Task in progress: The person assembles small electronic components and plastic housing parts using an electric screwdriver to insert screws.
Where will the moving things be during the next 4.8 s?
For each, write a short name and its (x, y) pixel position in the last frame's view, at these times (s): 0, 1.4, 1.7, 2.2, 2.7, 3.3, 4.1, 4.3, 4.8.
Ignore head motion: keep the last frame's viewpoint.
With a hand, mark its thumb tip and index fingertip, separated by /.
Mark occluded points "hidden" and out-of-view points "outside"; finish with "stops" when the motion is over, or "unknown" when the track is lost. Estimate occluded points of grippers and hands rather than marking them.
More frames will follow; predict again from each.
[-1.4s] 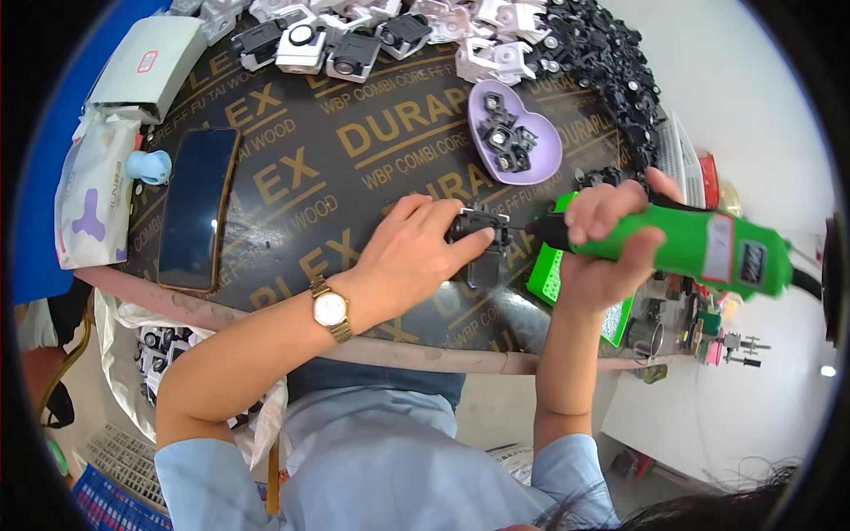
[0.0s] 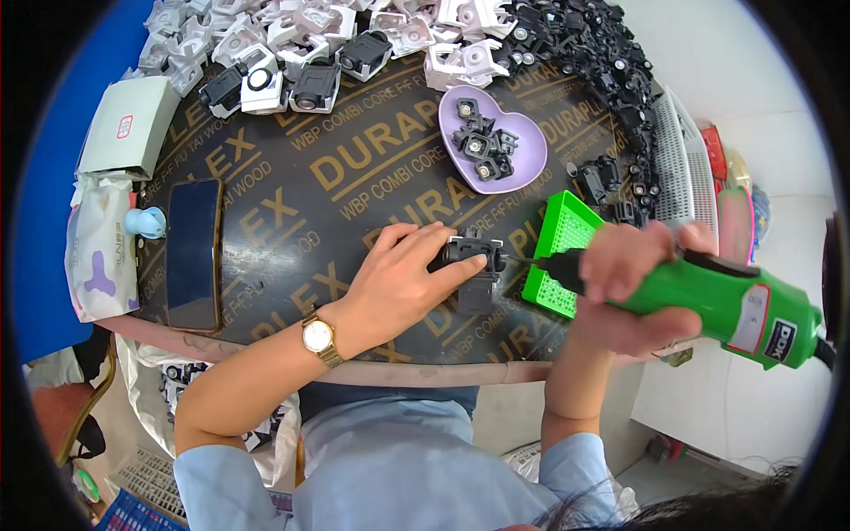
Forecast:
green electric screwdriver: (704, 300) (598, 191) (599, 236) (696, 332) (672, 303) (686, 320) (645, 262) (634, 294) (702, 338)
left hand: (440, 281)/(477, 260) (454, 285)/(488, 277) (455, 286)/(489, 278) (447, 292)/(493, 273) (445, 297)/(486, 269) (452, 302)/(477, 268) (456, 305)/(483, 269) (453, 300)/(482, 269) (443, 299)/(477, 268)
right hand: (689, 350)/(688, 218) (475, 202)/(505, 165) (470, 219)/(515, 163) (675, 342)/(692, 256) (641, 308)/(654, 244) (663, 387)/(681, 239) (576, 288)/(591, 222) (571, 290)/(592, 227) (700, 374)/(704, 266)

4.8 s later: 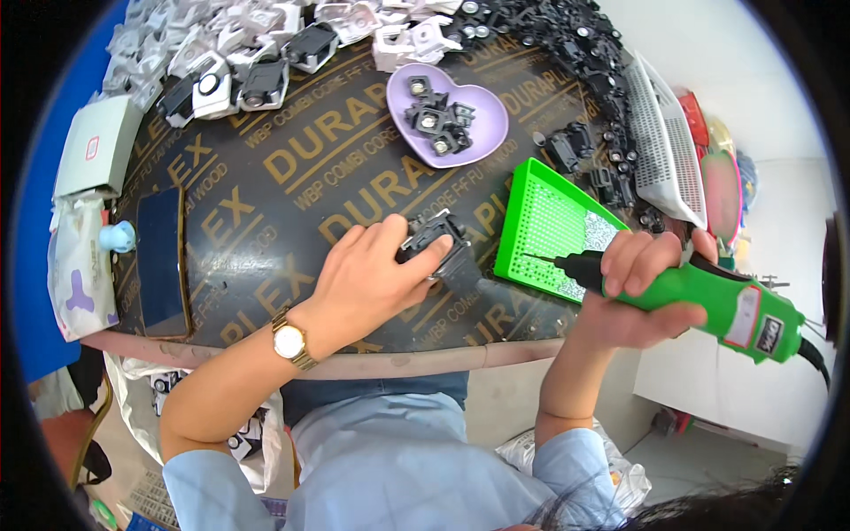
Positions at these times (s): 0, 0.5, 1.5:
green electric screwdriver: (697, 300) (666, 275) (645, 324)
right hand: (698, 340)/(691, 221) (644, 300)/(641, 212) (634, 411)/(639, 211)

